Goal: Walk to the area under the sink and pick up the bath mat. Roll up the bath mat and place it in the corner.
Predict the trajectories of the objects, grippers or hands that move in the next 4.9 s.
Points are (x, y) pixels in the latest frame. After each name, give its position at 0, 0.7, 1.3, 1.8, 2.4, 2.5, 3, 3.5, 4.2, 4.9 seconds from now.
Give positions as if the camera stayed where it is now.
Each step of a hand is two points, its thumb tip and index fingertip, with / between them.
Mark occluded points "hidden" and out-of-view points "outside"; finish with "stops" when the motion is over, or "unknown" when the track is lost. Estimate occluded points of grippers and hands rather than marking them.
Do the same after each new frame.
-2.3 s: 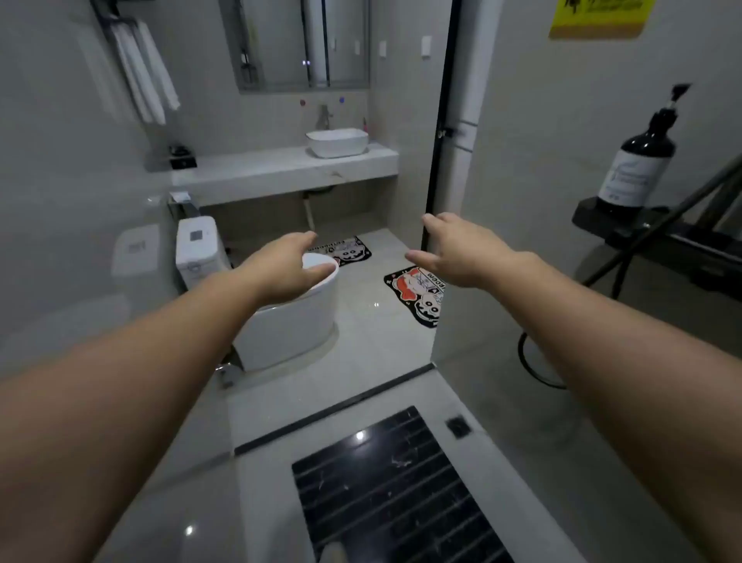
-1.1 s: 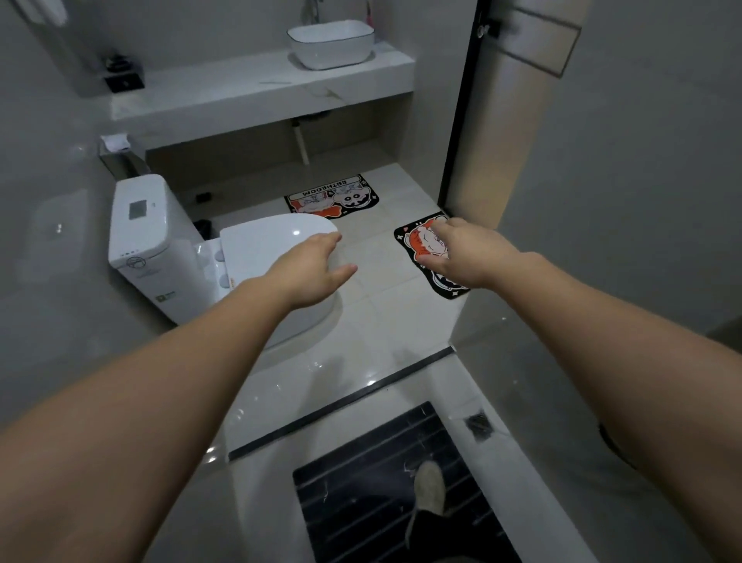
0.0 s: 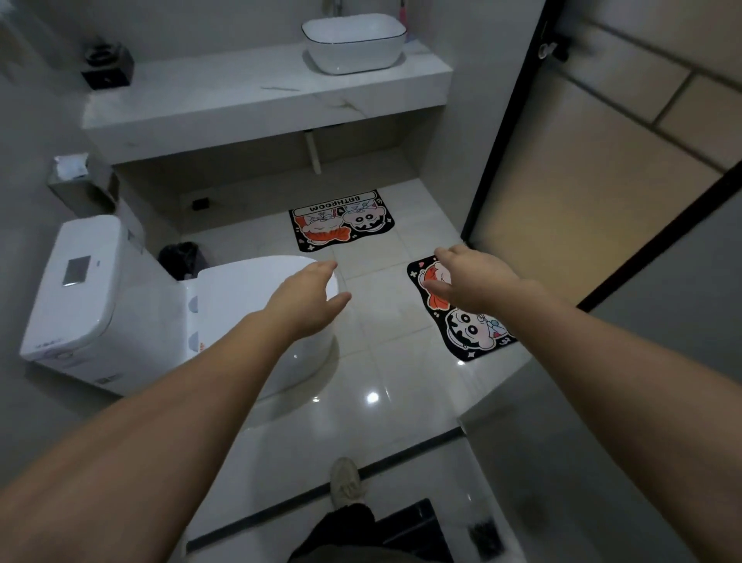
left hand: (348, 287)/(332, 255) (343, 196)/(332, 177) (354, 142)/(343, 129) (332, 113)/(324, 104) (323, 107)/(316, 101) (324, 105)/(318, 99) (326, 114)/(324, 112) (326, 170)/(324, 164) (343, 199)/(346, 190) (344, 200)/(348, 191)
right hand: (424, 277)/(439, 251) (404, 179)/(410, 167) (407, 131)/(409, 127) (380, 99)/(382, 95) (368, 94)/(369, 94) (368, 93)/(371, 94) (360, 107)/(360, 110) (352, 166)/(353, 166) (369, 204)/(371, 205) (377, 207)/(378, 207)

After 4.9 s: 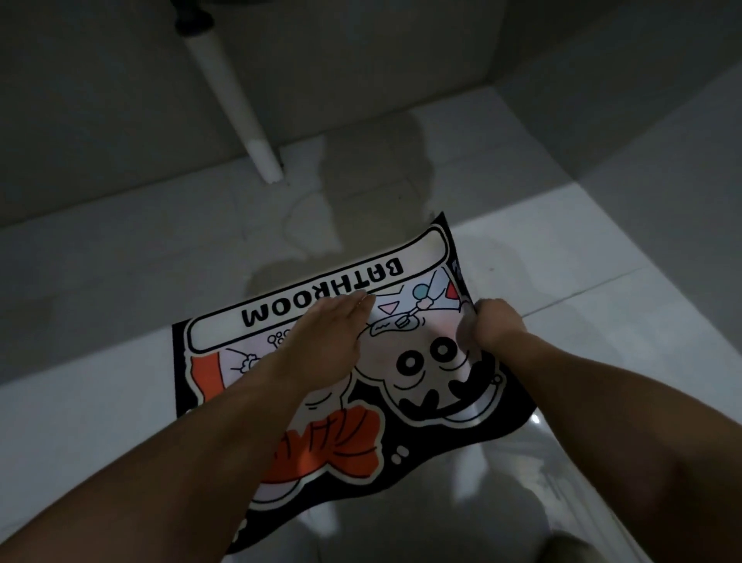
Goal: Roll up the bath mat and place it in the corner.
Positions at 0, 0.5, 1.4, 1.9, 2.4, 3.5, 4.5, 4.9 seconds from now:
cartoon bath mat with black backing: (351, 378) (337, 372) (346, 335) (322, 341) (327, 325) (358, 331) (346, 310) (344, 307)
left hand: (356, 333)/(369, 289) (346, 288)/(340, 218) (278, 212)/(267, 208) (232, 224)/(244, 216) (241, 230)/(260, 211) (274, 264)/(291, 223) (276, 239)/(285, 218) (296, 270)/(295, 253)
right hand: (480, 325)/(480, 319) (411, 259)/(375, 219) (351, 189)/(326, 169) (323, 238)/(304, 214) (392, 205)/(291, 169) (387, 222)/(329, 191) (376, 214)/(340, 196) (364, 229)/(321, 201)

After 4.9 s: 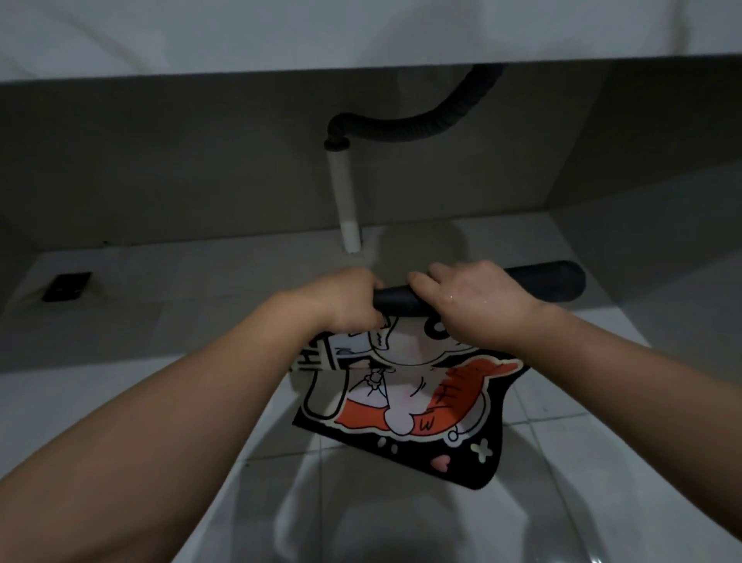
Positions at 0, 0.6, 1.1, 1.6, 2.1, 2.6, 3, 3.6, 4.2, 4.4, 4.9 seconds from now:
cartoon bath mat with black backing: (408, 360) (414, 362) (397, 346) (408, 331) (413, 330) (395, 319) (413, 326) (407, 319) (403, 312) stops
left hand: (383, 323)/(384, 312) (396, 339)/(393, 282) (386, 306)/(387, 285) (379, 316)/(383, 291) (385, 324)/(395, 273) (373, 310)/(377, 292) (384, 323)/(392, 276) (377, 308)/(383, 285) (374, 311)/(376, 293) (374, 311)/(379, 281) (383, 335)/(378, 308)
right hand: (438, 305)/(412, 280) (425, 306)/(410, 287) (437, 336)/(424, 300) (430, 303)/(418, 279) (436, 311)/(427, 292) (429, 343)/(412, 280) (435, 320)/(424, 297) (429, 345)/(417, 307) (427, 330)/(412, 285) (430, 342)/(416, 300) (427, 318)/(412, 282)

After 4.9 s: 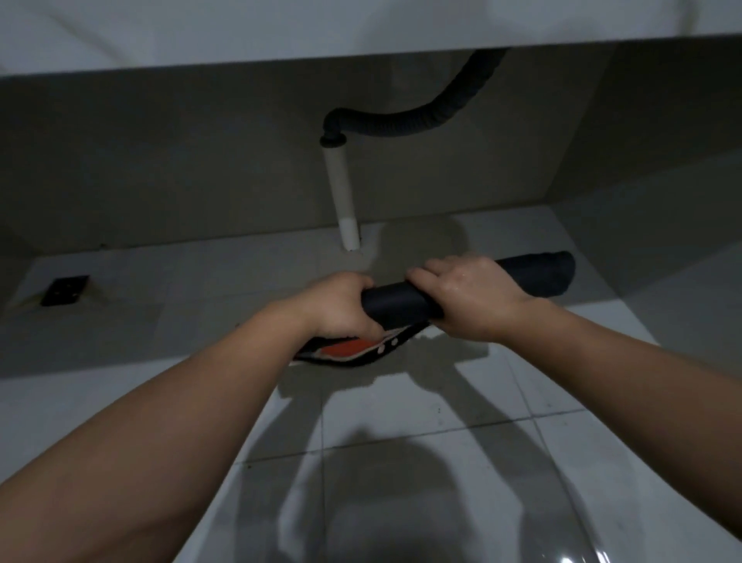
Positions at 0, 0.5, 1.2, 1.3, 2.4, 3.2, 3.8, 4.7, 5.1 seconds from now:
cartoon bath mat with black backing: (400, 308) (416, 308) (405, 300) (411, 299) (494, 328) (556, 329) (565, 317) (571, 300) (568, 299)
left hand: (383, 333)/(378, 306) (394, 332)/(392, 274) (381, 317)/(390, 275) (389, 321)/(393, 271) (529, 337)/(530, 307) (599, 325)/(616, 295) (616, 349)/(640, 325) (619, 342)/(637, 315) (620, 338)/(643, 311)
right hand: (427, 315)/(411, 280) (431, 318)/(423, 291) (432, 330)/(425, 298) (437, 321)/(429, 294) (628, 366)/(604, 328) (658, 358)/(655, 343) (644, 332)/(656, 332) (680, 354)/(673, 335) (668, 346)/(663, 324)

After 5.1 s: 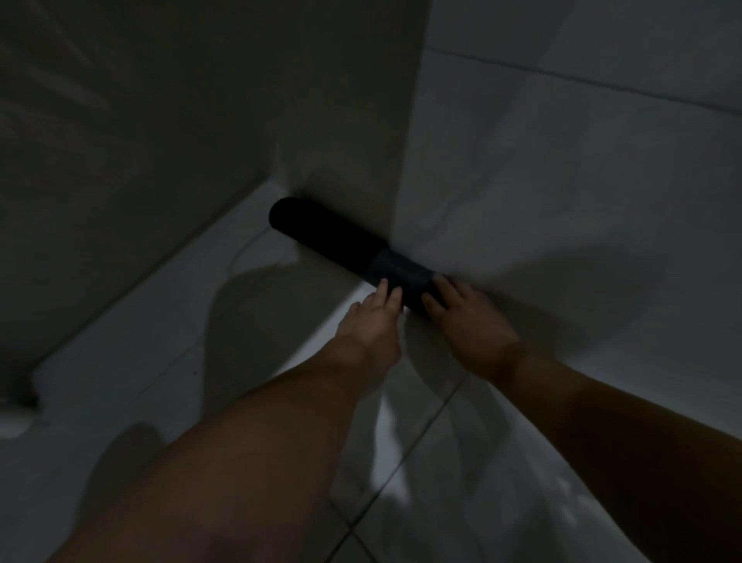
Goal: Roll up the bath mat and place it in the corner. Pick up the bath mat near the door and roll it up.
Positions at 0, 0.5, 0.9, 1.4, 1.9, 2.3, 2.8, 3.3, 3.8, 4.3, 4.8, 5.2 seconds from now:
left hand: (389, 337)/(396, 280) (398, 335)/(407, 275) (398, 339)/(405, 281) (528, 377)/(538, 354) outside unknown
right hand: (437, 314)/(422, 284) (451, 302)/(437, 303) (474, 318)/(464, 294) (610, 393)/(597, 379) outside unknown

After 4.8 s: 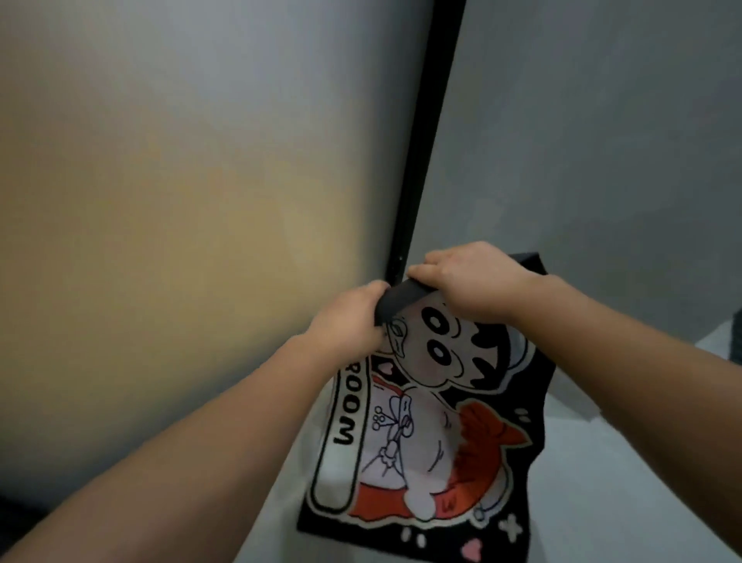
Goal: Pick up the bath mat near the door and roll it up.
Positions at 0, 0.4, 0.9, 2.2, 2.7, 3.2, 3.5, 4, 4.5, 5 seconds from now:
cartoon bath mat with black backing: (427, 400) (405, 410) (385, 410) (365, 421) (371, 427) (363, 428) (375, 425) (369, 424) (367, 425) (361, 416)
left hand: (378, 324)/(391, 295) (340, 314)/(368, 312) (329, 315)/(353, 308) (315, 324)/(333, 318) (368, 356)/(348, 334) (366, 350)/(356, 337) (357, 344)/(361, 324) (363, 350)/(361, 333) (361, 366)/(367, 315) (360, 357)/(365, 340)
right hand: (432, 287)/(407, 273) (391, 319)/(381, 304) (413, 293)/(358, 277) (425, 331)/(395, 318) (415, 342)/(385, 317) (414, 362)/(407, 347) (396, 359)/(391, 333) (406, 355)/(400, 334) (408, 358)/(402, 345) (397, 391)/(383, 351)

